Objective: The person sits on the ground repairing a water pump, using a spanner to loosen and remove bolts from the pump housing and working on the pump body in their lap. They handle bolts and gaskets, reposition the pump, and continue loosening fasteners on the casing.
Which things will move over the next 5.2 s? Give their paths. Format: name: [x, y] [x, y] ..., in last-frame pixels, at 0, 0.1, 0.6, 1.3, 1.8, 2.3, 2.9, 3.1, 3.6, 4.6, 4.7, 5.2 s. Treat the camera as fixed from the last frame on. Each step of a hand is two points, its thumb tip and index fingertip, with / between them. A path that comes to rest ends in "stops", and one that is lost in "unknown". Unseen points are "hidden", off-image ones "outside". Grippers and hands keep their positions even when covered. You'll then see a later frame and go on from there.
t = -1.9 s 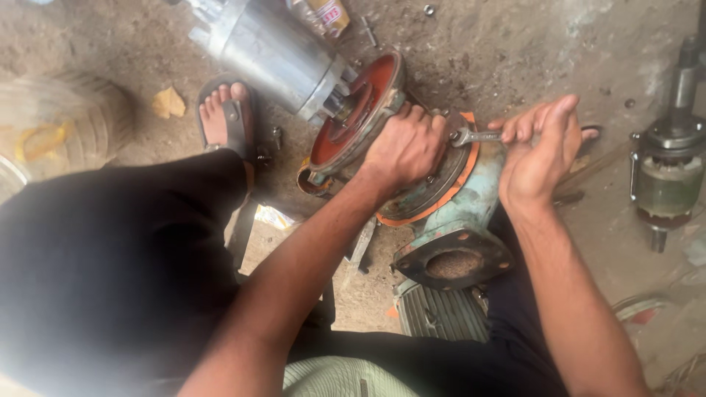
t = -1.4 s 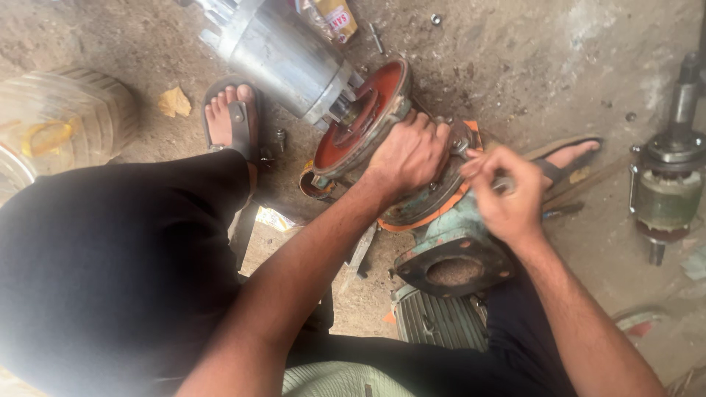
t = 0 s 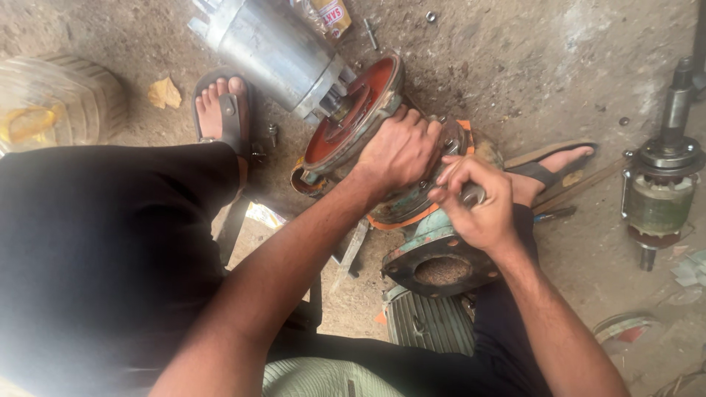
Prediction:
steel spanner: [462, 172] [461, 172] [494, 128] [459, 138] [455, 143] [460, 136] [461, 133] [462, 137] [464, 134] [454, 137] stops
right hand: [437, 186]/[460, 191] [425, 196]/[460, 197] [561, 76]/[533, 102] [449, 141]/[453, 125] [457, 145]/[451, 122] [454, 145]/[457, 126] [451, 145]/[450, 128] [450, 147]/[453, 128] [448, 151]/[449, 133] [451, 142]/[447, 125] stops

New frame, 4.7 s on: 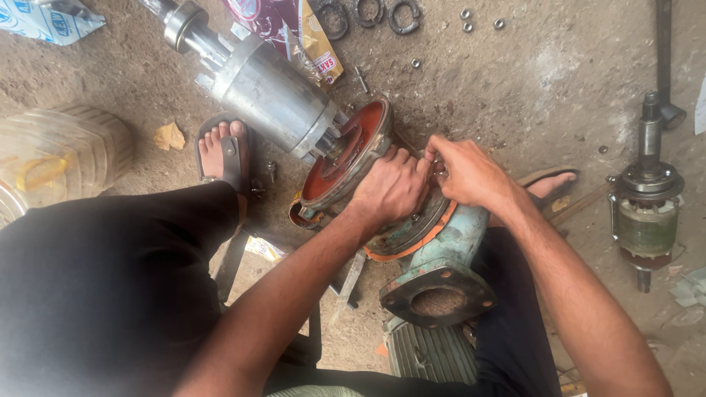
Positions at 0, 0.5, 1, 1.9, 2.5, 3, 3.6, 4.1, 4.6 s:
steel spanner: [439, 168] [442, 167] [448, 165] [511, 61] [475, 27] [503, 47] [496, 70] [463, 163] [447, 166]
small steel nut: hidden hidden [434, 167] [502, 27] [467, 22] [487, 38] hidden hidden hidden
left hand: [424, 187]/[417, 164] [425, 188]/[415, 170] [427, 185]/[416, 168] [423, 197]/[414, 183] [427, 198]/[415, 186] [426, 196]/[417, 182] stops
right hand: [441, 173]/[433, 155] [438, 175]/[434, 155] [438, 175]/[431, 157] [506, 17]/[510, 7] [466, 27]/[468, 9] [498, 43]/[498, 29] [466, 74]/[469, 62] [448, 183]/[440, 170] [444, 185]/[441, 175]

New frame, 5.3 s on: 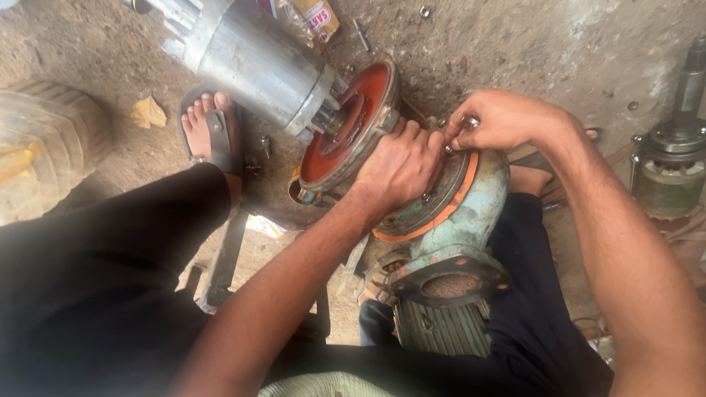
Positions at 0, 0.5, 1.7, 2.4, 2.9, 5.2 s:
steel spanner: [471, 122] [469, 129] [471, 139] [600, 35] [548, 126] hidden
water pump with silver rotor: [368, 152] [368, 151] [368, 152] [359, 143] [360, 141] [344, 130]
left hand: [438, 162]/[427, 148] [438, 163]/[425, 146] [435, 165]/[426, 152] [430, 140]/[425, 129] [438, 133]/[429, 115] [435, 128]/[435, 108]
right hand: [456, 150]/[449, 141] [451, 153]/[443, 143] [449, 163]/[444, 150] outside outside/[636, 61] unknown

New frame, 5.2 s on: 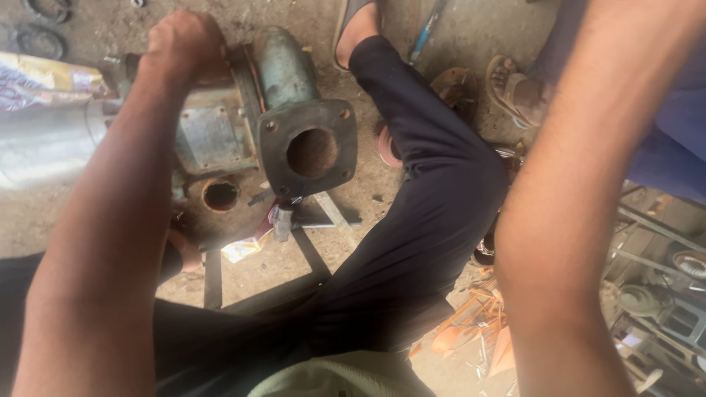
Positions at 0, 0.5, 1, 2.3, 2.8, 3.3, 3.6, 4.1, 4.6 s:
water pump with silver rotor: [171, 130] [173, 129] [194, 125] [173, 134] [169, 132] [170, 137] [171, 130] stops
left hand: [225, 64]/[213, 52] [234, 56]/[220, 46] [245, 55]/[235, 37] [238, 61]/[229, 53] [234, 67]/[224, 63] [229, 68]/[225, 65] [235, 69]/[230, 66] stops

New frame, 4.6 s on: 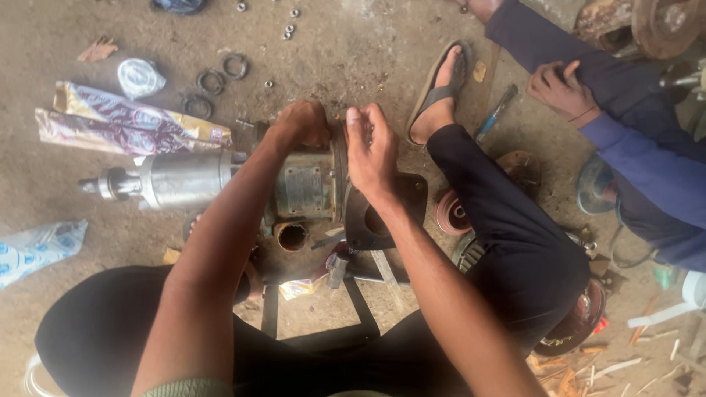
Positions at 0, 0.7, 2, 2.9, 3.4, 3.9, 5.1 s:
steel spanner: hidden [390, 108] [372, 154] [365, 161] [354, 165] [336, 124] [349, 138]
small rusty yellow can: [291, 236] hidden [313, 234] [310, 251] [325, 283] hidden outside
left hand: [331, 138]/[324, 132] [7, 290]/[4, 288] [285, 271]/[284, 263] [317, 256]/[307, 244] [277, 316]/[269, 304] [249, 303]/[244, 291] outside
right hand: [352, 112]/[355, 123] [393, 53]/[389, 59] [379, 102]/[381, 108] [373, 112]/[377, 108] [359, 108]/[361, 116] [341, 96]/[348, 106] [345, 58]/[356, 68]

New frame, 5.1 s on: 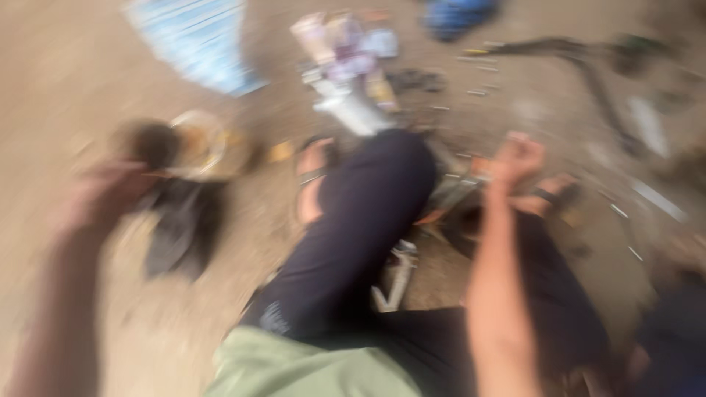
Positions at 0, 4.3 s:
water pump with silver rotor: [430, 165] [422, 153]
left hand: [136, 162]/[147, 147] [454, 187]/[454, 171]

